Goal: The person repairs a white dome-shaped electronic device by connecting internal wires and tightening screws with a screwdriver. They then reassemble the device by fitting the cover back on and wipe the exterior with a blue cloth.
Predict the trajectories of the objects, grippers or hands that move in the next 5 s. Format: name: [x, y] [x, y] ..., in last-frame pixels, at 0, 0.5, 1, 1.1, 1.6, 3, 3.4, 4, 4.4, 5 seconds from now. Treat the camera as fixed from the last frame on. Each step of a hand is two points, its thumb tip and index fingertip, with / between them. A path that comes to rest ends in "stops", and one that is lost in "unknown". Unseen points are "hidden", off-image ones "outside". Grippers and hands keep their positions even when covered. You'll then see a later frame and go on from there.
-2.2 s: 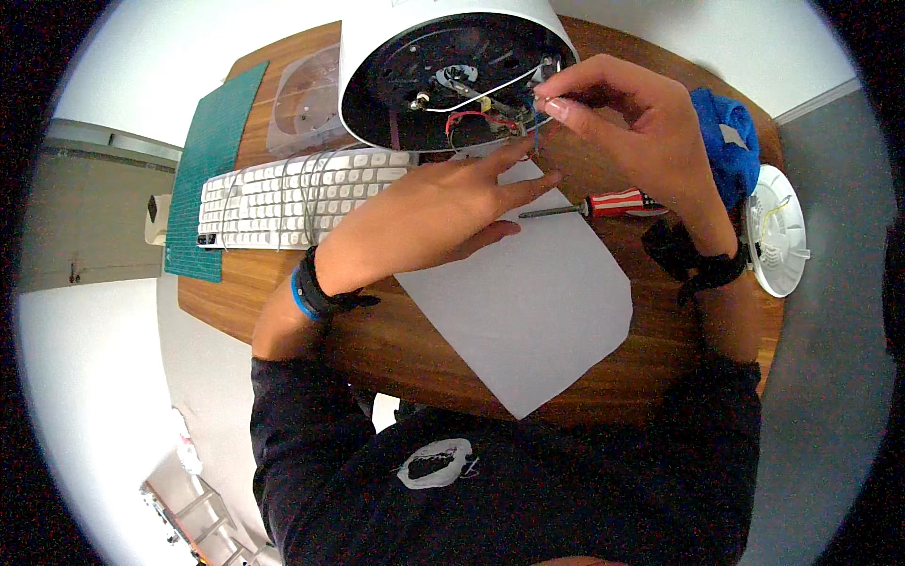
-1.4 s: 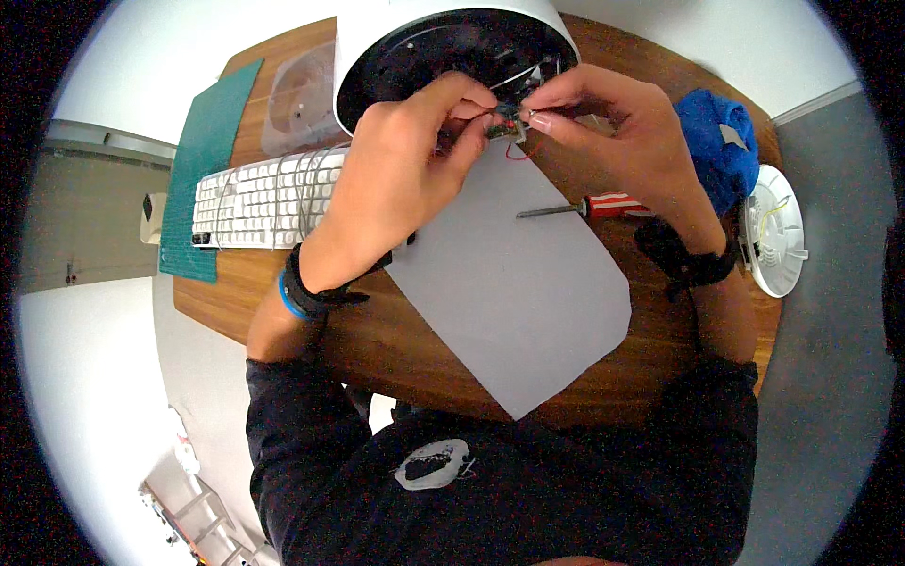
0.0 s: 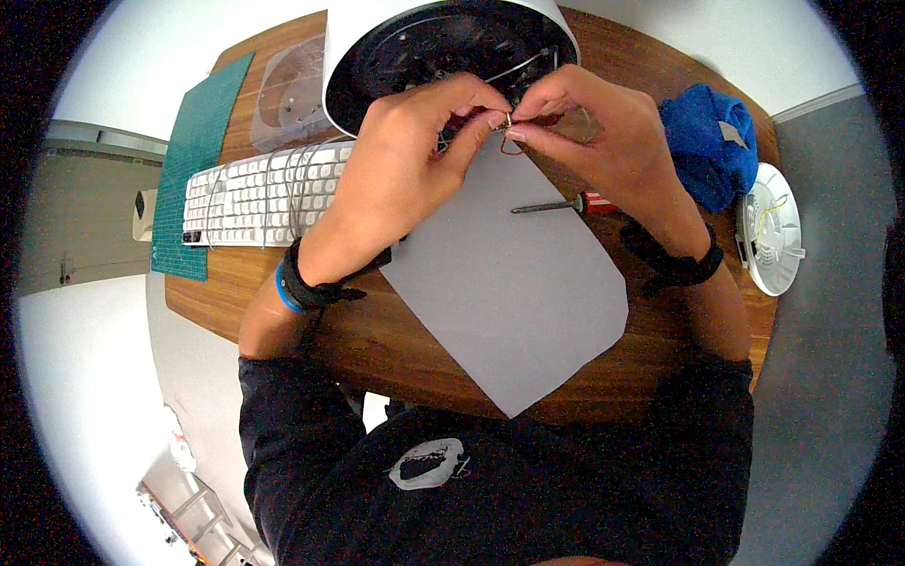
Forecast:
white dome-shaped appliance body: [448, 50] [448, 50] [448, 50] [448, 50] [448, 50] [601, 21] [629, 38] [603, 25] [596, 23] [594, 22]
thin red wire: [508, 149] [508, 147] [508, 149] [508, 149] [507, 151] [529, 170] hidden hidden hidden hidden
left hand: [494, 122]/[498, 108] [492, 116]/[494, 103] [494, 121]/[502, 102] [496, 122]/[502, 102] [496, 120]/[492, 87] outside [672, 27]/outside [545, 75]/[553, 41] [545, 89]/[547, 49] [550, 80]/[549, 56]
right hand: [516, 132]/[524, 110] [522, 128]/[520, 111] [519, 125]/[524, 106] [520, 123]/[526, 103] [519, 117]/[518, 95] [572, 85]/[571, 75] [565, 92]/[559, 86] [582, 79]/[580, 71] [582, 82]/[580, 70] [570, 76]/[575, 62]

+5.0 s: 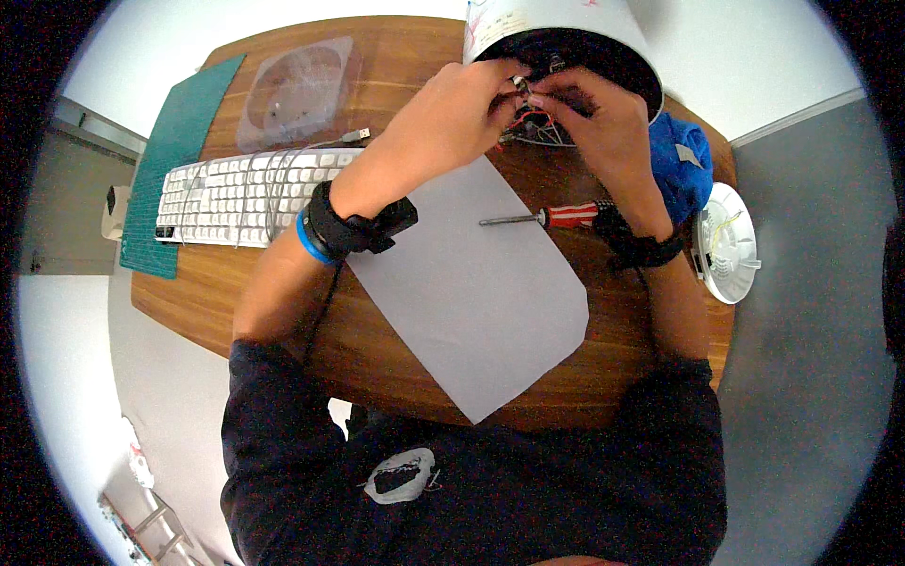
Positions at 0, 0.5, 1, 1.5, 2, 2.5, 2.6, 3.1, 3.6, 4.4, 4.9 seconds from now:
flag-patterned screwdriver: [561, 216] [561, 216] [561, 216] [561, 216] [561, 216] [561, 216] [561, 216] [561, 216] [561, 216] [631, 165] [626, 174]
left hand: [517, 102]/[519, 81] [516, 94]/[518, 73] [518, 94]/[519, 76] [520, 95]/[523, 75] [522, 98]/[522, 74] [528, 101]/[528, 72] [526, 102]/[525, 75] [527, 99]/[527, 73] [524, 92]/[529, 69] [521, 93]/[524, 80] [540, 109]/[542, 89]
right hand: [536, 99]/[541, 88] [536, 98]/[544, 86] [549, 112]/[539, 91] [544, 107]/[544, 90] [543, 108]/[544, 92] [543, 107]/[544, 87] [543, 107]/[546, 90] [550, 103]/[553, 93] [564, 108]/[563, 92] [642, 202]/[648, 178] [622, 195]/[637, 173]

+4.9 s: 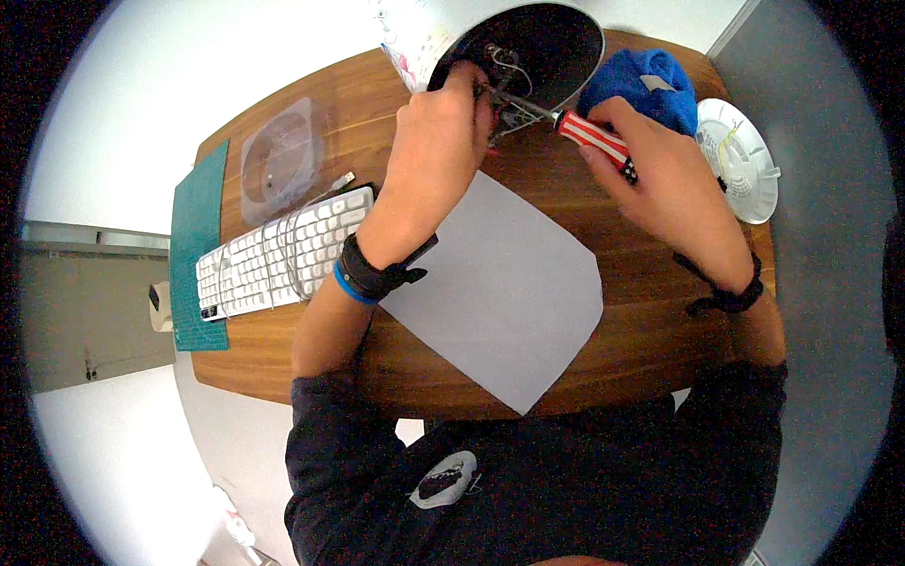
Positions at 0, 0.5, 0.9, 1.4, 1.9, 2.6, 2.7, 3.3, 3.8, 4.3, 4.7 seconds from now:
right hand: [593, 150]/[599, 122] [598, 149]/[607, 124] [594, 153]/[603, 124] [596, 156]/[607, 127] [595, 159]/[604, 128] [598, 167]/[601, 125] [599, 166]/[601, 126] [602, 167]/[605, 127] [604, 159]/[619, 116] [602, 161]/[620, 121] [630, 168]/[616, 125]

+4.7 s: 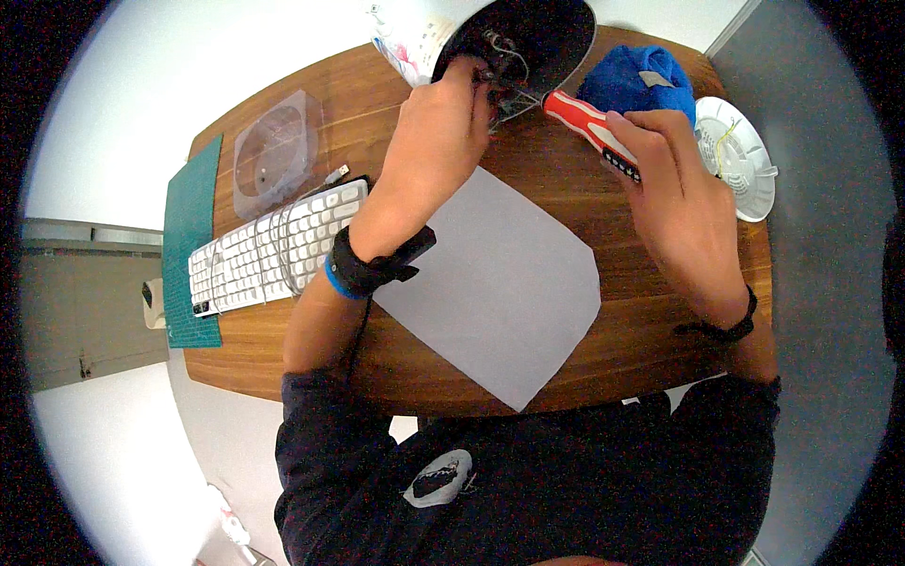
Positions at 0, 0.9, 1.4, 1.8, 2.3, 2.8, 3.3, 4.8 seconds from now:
flag-patterned screwdriver: [568, 110] [570, 109] [579, 103] [580, 100] [582, 111] [599, 95] [609, 89] [616, 80]
left hand: [483, 89]/[478, 71] [483, 84]/[477, 65] [488, 91]/[487, 69] [488, 89]/[486, 69] [488, 86]/[485, 64] [468, 97]/[472, 86] [460, 76]/[476, 36] [476, 58]/[473, 43]
right hand: [629, 162]/[615, 118] [609, 159]/[629, 115] [624, 152]/[620, 106] [619, 156]/[620, 111] [610, 162]/[630, 123] [629, 139]/[631, 102] [628, 150]/[625, 105] [625, 120]/[629, 95]

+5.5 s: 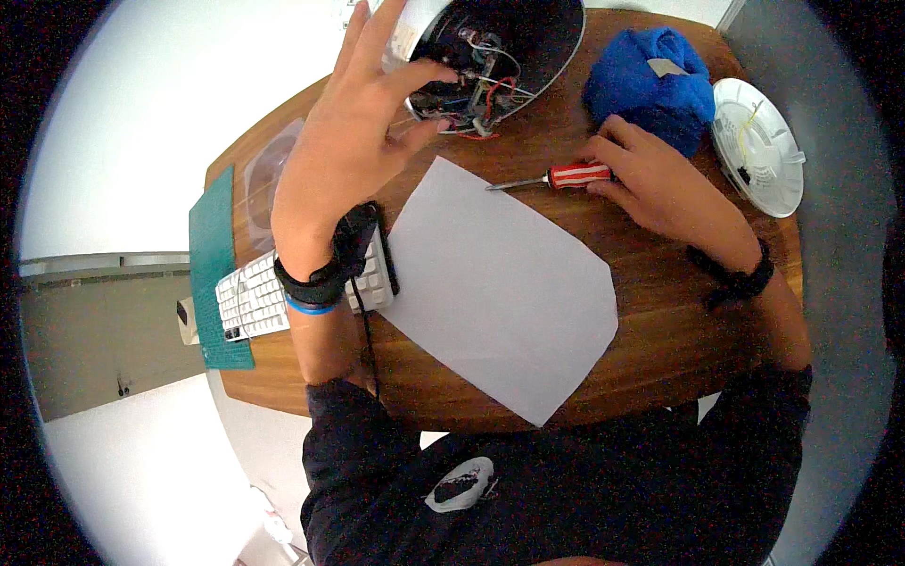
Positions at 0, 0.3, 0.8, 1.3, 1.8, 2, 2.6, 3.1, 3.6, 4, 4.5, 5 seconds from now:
white dome-shaped appliance body: [478, 50] [477, 51] [473, 43] [481, 47] [482, 45] [478, 44] [475, 44] [474, 31] stops
flag-patterned screwdriver: [567, 175] [556, 169] [556, 169] [556, 169] [556, 169] [556, 169] [556, 169] [556, 169] [562, 171] [609, 56] [594, 57] [588, 58]
thin red wire: [478, 137] [478, 137] [478, 137] [475, 143] [477, 123] [479, 118] [481, 139] [517, 142] stops
left hand: [428, 115]/[448, 72] [403, 119]/[440, 92] [434, 100]/[428, 87] [435, 79]/[418, 70] [423, 82]/[418, 69] [430, 88]/[420, 74] [435, 92]/[441, 73] [449, 83]/[441, 70] [445, 85]/[453, 46] [432, 78]/[452, 34] [443, 82]/[454, 52] [445, 79]/[461, 48]
right hand: [593, 184]/[591, 157] [544, 168]/[538, 136] [509, 147]/[502, 132] [505, 171]/[496, 152] [502, 130]/[500, 123] [504, 114]/[493, 113] [518, 133]/[498, 118] [497, 55]/[507, 38] [608, 182]/[601, 146] [643, 105]/[641, 62] [622, 101]/[626, 68] [617, 102]/[627, 71]

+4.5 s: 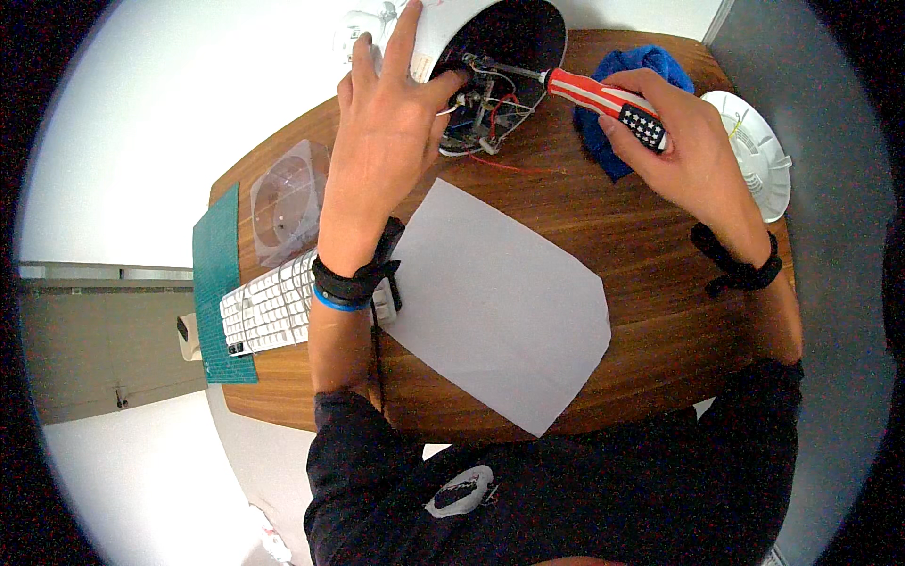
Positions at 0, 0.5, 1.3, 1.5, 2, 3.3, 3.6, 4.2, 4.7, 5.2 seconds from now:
flag-patterned screwdriver: [571, 86] [566, 87] [562, 91] [560, 89] [556, 88] [563, 95] [573, 101] [574, 93] [572, 105] [583, 116]
left hand: [440, 109]/[450, 81] [442, 106]/[457, 76] [443, 103]/[459, 72] [444, 104]/[459, 76] [445, 105]/[457, 79] [449, 104]/[465, 74] stops
right hand: [606, 122]/[609, 90] [601, 123]/[609, 93] [602, 125]/[606, 96] [611, 128]/[597, 92] [606, 131]/[587, 71] [609, 121]/[609, 89] [610, 129]/[612, 100] [607, 132]/[608, 94] [616, 130]/[604, 93] [614, 146]/[615, 115]

